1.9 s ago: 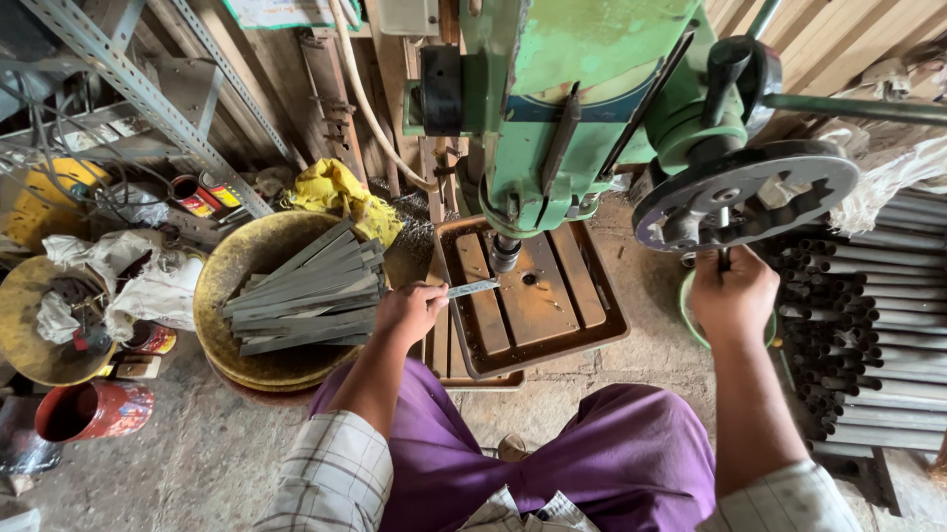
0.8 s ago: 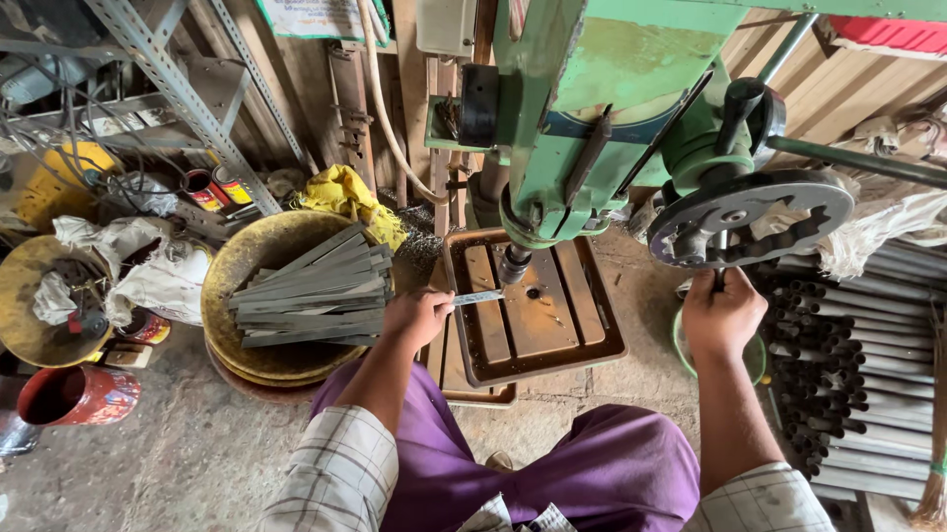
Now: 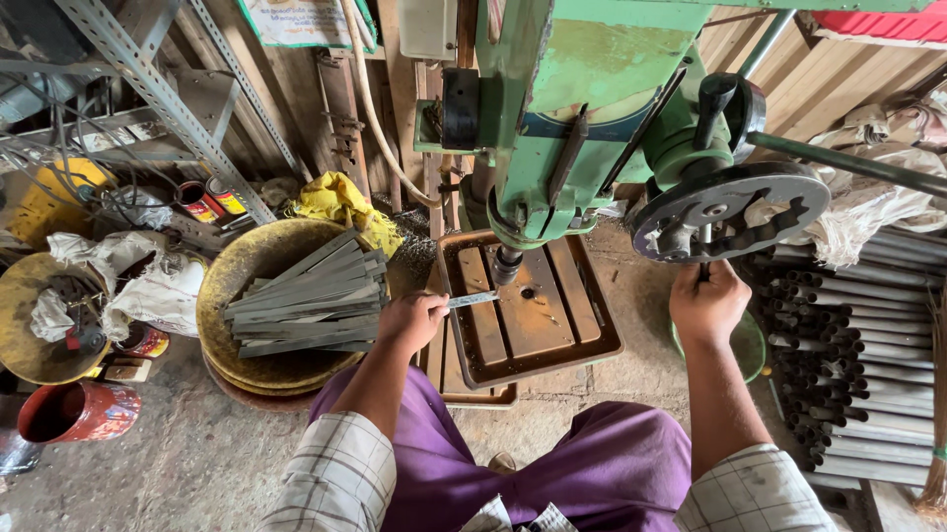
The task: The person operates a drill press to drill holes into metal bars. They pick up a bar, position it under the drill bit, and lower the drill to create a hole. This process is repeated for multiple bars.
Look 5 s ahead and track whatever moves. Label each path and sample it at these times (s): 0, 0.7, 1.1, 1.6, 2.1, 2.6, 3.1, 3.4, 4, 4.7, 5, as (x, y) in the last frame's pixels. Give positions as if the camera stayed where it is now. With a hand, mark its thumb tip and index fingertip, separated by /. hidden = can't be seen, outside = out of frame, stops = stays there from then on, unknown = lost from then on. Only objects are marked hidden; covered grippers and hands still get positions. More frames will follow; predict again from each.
flat grey metal bar: (453, 303) (453, 303) (452, 305) (433, 316) (393, 301) (424, 277) (436, 298) (444, 299) stops
three-spoke drill press feed handle: (744, 129) (746, 131) (752, 136) (747, 116) (742, 115) (744, 113) (756, 111) (751, 108) (746, 114) stops
left hand: (444, 307)/(445, 300) (444, 308)/(445, 302) (445, 310)/(445, 304) (436, 310)/(436, 313) (401, 281)/(413, 281) (409, 293)/(419, 277) (441, 302)/(442, 288) (433, 306)/(434, 296) (436, 308)/(442, 297) stops
right hand: (695, 253)/(696, 276) (693, 252)/(692, 275) (683, 256)/(681, 265) (761, 281)/(780, 312) (733, 282)/(752, 309) (723, 287)/(743, 313) (759, 288)/(779, 310) (749, 288)/(774, 307) (711, 288)/(733, 303) (694, 277)/(709, 296) (693, 276)/(711, 302)

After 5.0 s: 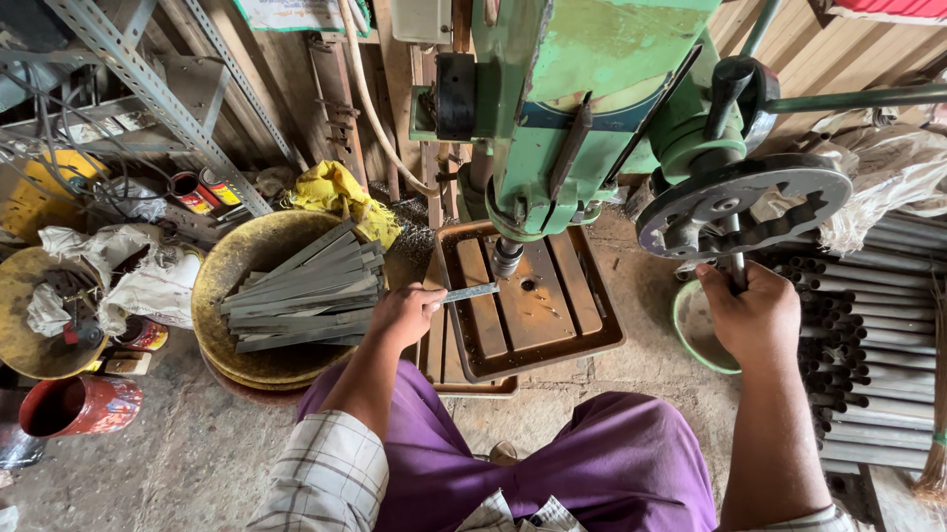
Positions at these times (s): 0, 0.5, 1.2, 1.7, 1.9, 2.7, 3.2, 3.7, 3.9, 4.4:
flat grey metal bar: (450, 296) (449, 296) (451, 295) (451, 290) (451, 292) (453, 292) (453, 294) (451, 296) (440, 306) (275, 422)
three-spoke drill press feed handle: (761, 105) (760, 110) (756, 111) (740, 108) (741, 109) (742, 111) (746, 118) (764, 102) (769, 97) (729, 113)
left hand: (435, 303)/(445, 292) (435, 304)/(445, 292) (435, 302)/(444, 292) (435, 299)/(443, 290) (436, 299)/(443, 290) (438, 299)/(444, 290) (438, 300)/(445, 290) (438, 299)/(446, 291) (429, 301)/(440, 301) (280, 399)/(283, 397)
right hand: (702, 268)/(720, 294) (700, 256)/(713, 293) (704, 249)/(709, 281) (700, 245)/(707, 268) (700, 244)/(706, 267) (696, 241)/(703, 261) (691, 243)/(696, 260) (748, 275)/(743, 273) (782, 266)/(806, 292) (741, 265)/(746, 296)

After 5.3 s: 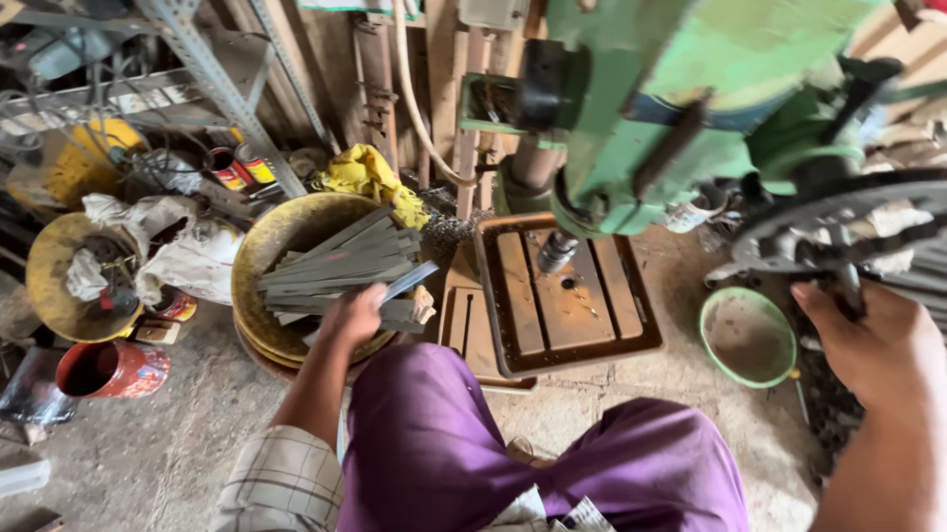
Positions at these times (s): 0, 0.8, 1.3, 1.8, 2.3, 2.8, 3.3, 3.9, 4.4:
flat grey metal bar: (382, 297) (454, 268) (488, 283) stops
three-spoke drill press feed handle: (861, 112) (844, 102) (847, 100) (839, 99) (836, 115) (824, 109) (818, 108) stops
left hand: (372, 305)/(383, 293) (469, 274)/(458, 282) (489, 293)/(488, 275) stops
right hand: (804, 294)/(821, 324) (792, 290)/(810, 299) (793, 284)/(811, 297) (763, 270)/(782, 296) (762, 252)/(768, 292) (760, 252)/(766, 282) (758, 250)/(761, 277) (753, 246)/(756, 275) (741, 242)/(743, 266)

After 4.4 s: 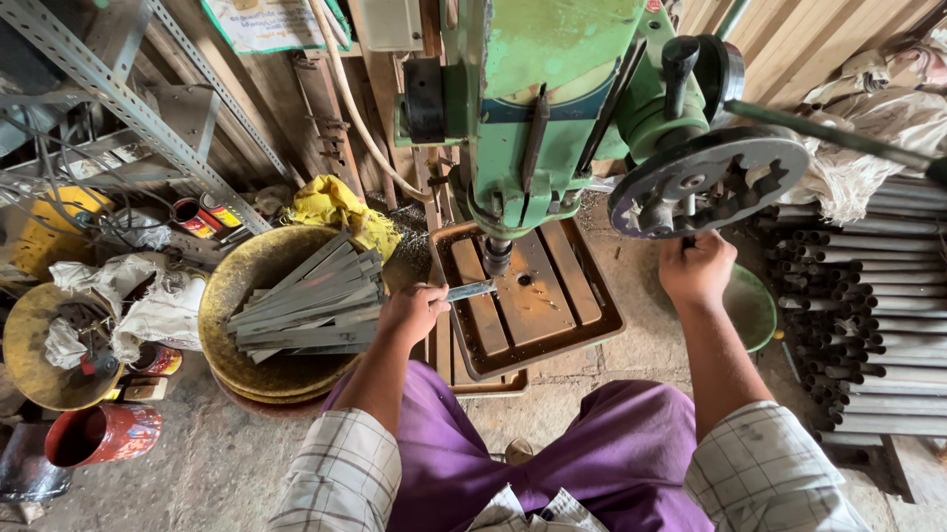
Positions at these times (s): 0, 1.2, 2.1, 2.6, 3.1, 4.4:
flat grey metal bar: (448, 294) (415, 293) (436, 297) (448, 326) (462, 322) (444, 299)
three-spoke drill press feed handle: (722, 96) (722, 76) (726, 76) (732, 75) stops
left hand: (448, 306)/(448, 290) (400, 283)/(421, 277) (428, 316)/(426, 298) (427, 333)/(455, 324) (447, 332)/(469, 318) (433, 306)/(442, 294)
right hand: (678, 226)/(684, 249) (723, 257)/(741, 269) (758, 254)/(792, 283) (766, 255)/(794, 277) (769, 250)/(801, 275) (697, 256)/(720, 278)

